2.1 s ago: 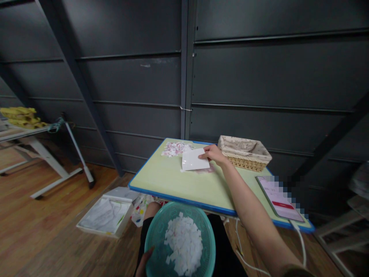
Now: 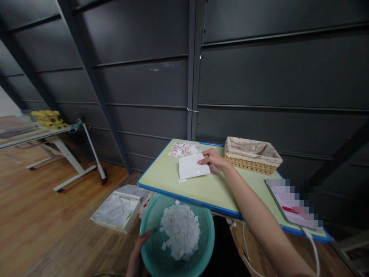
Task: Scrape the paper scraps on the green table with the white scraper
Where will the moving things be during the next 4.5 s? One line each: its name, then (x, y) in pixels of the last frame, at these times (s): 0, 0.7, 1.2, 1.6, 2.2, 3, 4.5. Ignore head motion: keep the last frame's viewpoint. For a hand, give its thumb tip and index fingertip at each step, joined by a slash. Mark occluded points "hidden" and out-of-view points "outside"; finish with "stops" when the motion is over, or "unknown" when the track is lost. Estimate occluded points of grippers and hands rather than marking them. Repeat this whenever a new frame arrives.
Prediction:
white scraper: (194, 166) (197, 166) (196, 166) (195, 171) (195, 172) (193, 175) (200, 154)
small white paper scraps: (182, 181) (182, 181) (182, 181) (183, 186) (184, 190) (183, 194) hidden
left hand: (153, 233)/(154, 235) (154, 231)/(155, 232) (154, 232)/(157, 230) (153, 231)/(156, 231) (155, 233)/(161, 226) stops
right hand: (199, 165)/(200, 163) (202, 164)/(204, 162) (203, 164)/(203, 162) (201, 168)/(200, 165) (201, 169)/(200, 166) (198, 172)/(196, 170) (205, 152)/(205, 154)

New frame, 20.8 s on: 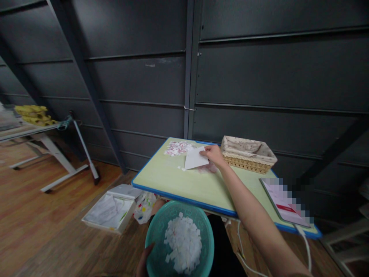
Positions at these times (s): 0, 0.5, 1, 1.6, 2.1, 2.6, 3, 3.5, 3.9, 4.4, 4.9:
white scraper: (196, 158) (196, 160) (187, 175) (191, 154) (189, 159) (190, 159) (195, 155) (190, 156) (193, 156) (195, 154) (191, 163)
small white paper scrap: (183, 168) (183, 174) (177, 194) hidden hidden hidden hidden hidden hidden hidden hidden
right hand: (202, 153)/(202, 156) (200, 155)/(202, 157) (191, 168)/(192, 168) (198, 151)/(196, 151) (193, 156)/(193, 156) (195, 155)/(194, 156) (199, 152)/(198, 153) (195, 154)/(195, 157) (199, 153)/(202, 159) (200, 150)/(199, 151) (194, 158)/(197, 161)

